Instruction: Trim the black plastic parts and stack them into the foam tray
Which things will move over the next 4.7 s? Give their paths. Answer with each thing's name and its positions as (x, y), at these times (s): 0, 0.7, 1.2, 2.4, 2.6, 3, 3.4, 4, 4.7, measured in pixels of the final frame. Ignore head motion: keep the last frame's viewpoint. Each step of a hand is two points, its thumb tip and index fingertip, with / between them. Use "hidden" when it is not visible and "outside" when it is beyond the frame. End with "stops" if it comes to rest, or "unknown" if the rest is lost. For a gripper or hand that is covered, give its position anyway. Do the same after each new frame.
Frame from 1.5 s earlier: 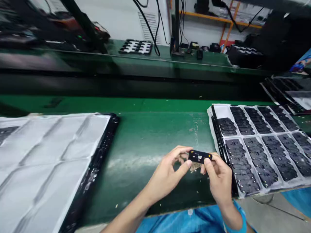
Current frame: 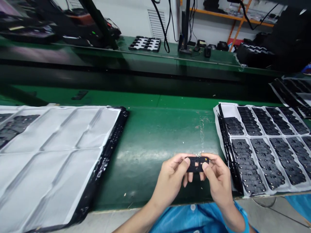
black plastic plate: (197, 164) (194, 169) (194, 173) (176, 157) (156, 131) (162, 122) stops
left hand: (192, 157)/(196, 159) (188, 164)/(193, 163) (188, 170)/(196, 169) (167, 150)/(173, 154) (153, 127)/(156, 127) (152, 128)/(151, 122) (200, 156)/(193, 139) (199, 174)/(186, 155) (200, 160)/(206, 144)
right hand: (203, 162)/(201, 157) (204, 163)/(198, 164) (202, 163)/(196, 168) (183, 157)/(181, 152) (194, 152)/(190, 149) (201, 152)/(197, 145) (209, 154)/(211, 140) (218, 173)/(224, 156) (218, 164)/(210, 155)

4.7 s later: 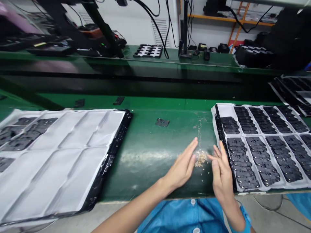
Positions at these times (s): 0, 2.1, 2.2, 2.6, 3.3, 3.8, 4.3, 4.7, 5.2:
black plastic plate: (119, 101) hidden (131, 87) (176, 159) (179, 157) (173, 150) (186, 152) (192, 153) (197, 155)
right hand: (212, 161)/(205, 153) (185, 159)/(175, 154) (186, 162)/(176, 152) (185, 158)/(182, 157) (188, 152)/(183, 160) (181, 154)/(175, 156) (198, 154)/(193, 147) (198, 156)/(196, 167) (201, 157)/(201, 168)

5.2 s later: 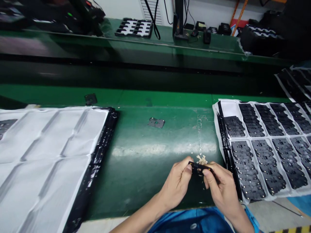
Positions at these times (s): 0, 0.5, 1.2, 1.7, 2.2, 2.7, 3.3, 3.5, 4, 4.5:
black plastic plate: (200, 168) (207, 165) (205, 161) (198, 165) (195, 169) (190, 172) (190, 174) (189, 175) (188, 179) (182, 179)
left hand: (191, 163)/(189, 176) (198, 164)/(199, 169) (197, 165)/(201, 155) (193, 159)/(196, 162) (186, 165)/(193, 167) (182, 164)/(188, 169) (184, 172)/(189, 171) (183, 173)/(189, 172) (180, 179)/(187, 175) (175, 176)/(183, 174)
right hand: (204, 170)/(204, 183) (213, 168)/(210, 178) (211, 167)/(204, 170) (203, 169)/(198, 174) (200, 172)/(198, 183) (197, 175)/(191, 168) (199, 170)/(191, 171) (199, 170)/(191, 172) (196, 170)/(192, 178) (188, 171)/(184, 180)

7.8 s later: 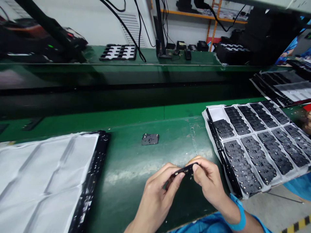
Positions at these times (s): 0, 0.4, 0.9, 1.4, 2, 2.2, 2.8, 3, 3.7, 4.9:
black plastic plate: (185, 170) (185, 167) (189, 168) (194, 167) (192, 166) (193, 165) (190, 167) (188, 168) (193, 165) (194, 167)
left hand: (184, 174)/(185, 181) (183, 173)/(183, 181) (187, 173)/(188, 181) (189, 173)/(189, 181) (189, 170)/(188, 178) (190, 168)/(187, 177) (184, 162)/(192, 169) (182, 161)/(190, 169) (189, 169)/(195, 172) (189, 166)/(193, 166)
right hand: (193, 164)/(185, 172) (192, 165)/(185, 171) (194, 165)/(188, 173) (198, 163)/(191, 172) (201, 171)/(192, 167) (203, 166)/(197, 159) (196, 169)/(189, 175) (195, 170)/(188, 177) (199, 166)/(192, 173) (202, 166)/(197, 162)

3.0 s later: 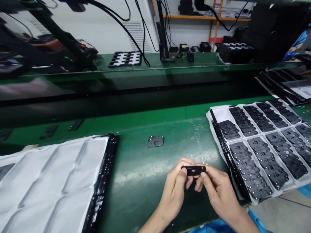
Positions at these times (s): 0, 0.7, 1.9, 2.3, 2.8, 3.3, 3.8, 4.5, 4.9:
black plastic plate: (193, 170) (198, 168) (199, 169) (195, 171) (194, 173) (192, 176) (189, 179) (187, 183) (158, 157)
left hand: (187, 164)/(195, 172) (195, 172)/(201, 175) (194, 169)/(198, 168) (188, 171)/(193, 169) (185, 172)/(194, 171) (184, 172)/(191, 173) (183, 177)/(189, 179) (182, 182)/(190, 180) (153, 156)/(157, 155)
right hand: (200, 173)/(194, 180) (204, 169)/(197, 175) (208, 168)/(203, 165) (203, 171)/(198, 164) (201, 172)/(196, 166) (199, 173)/(193, 171) (196, 171)/(192, 176) (192, 172)/(193, 180) (184, 174)/(182, 171)

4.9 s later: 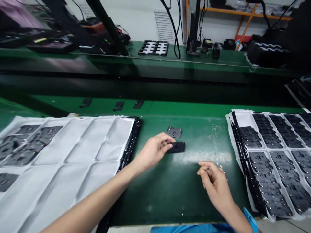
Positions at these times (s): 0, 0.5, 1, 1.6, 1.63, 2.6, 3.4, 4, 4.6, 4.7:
black plastic plate: (176, 147) (174, 133) stops
black plastic plate: (138, 104) (138, 104) (143, 103) (204, 145) (210, 151) (247, 176) (242, 169) (244, 169) (233, 165) (229, 162)
left hand: (173, 145)/(176, 145) (157, 115)/(157, 114) (150, 102)/(147, 100) (201, 145)/(199, 149) (204, 148)/(203, 152) (221, 171)/(217, 181) (221, 169)/(216, 181) (222, 170)/(217, 181) (220, 165)/(215, 176) (216, 163)/(212, 174)

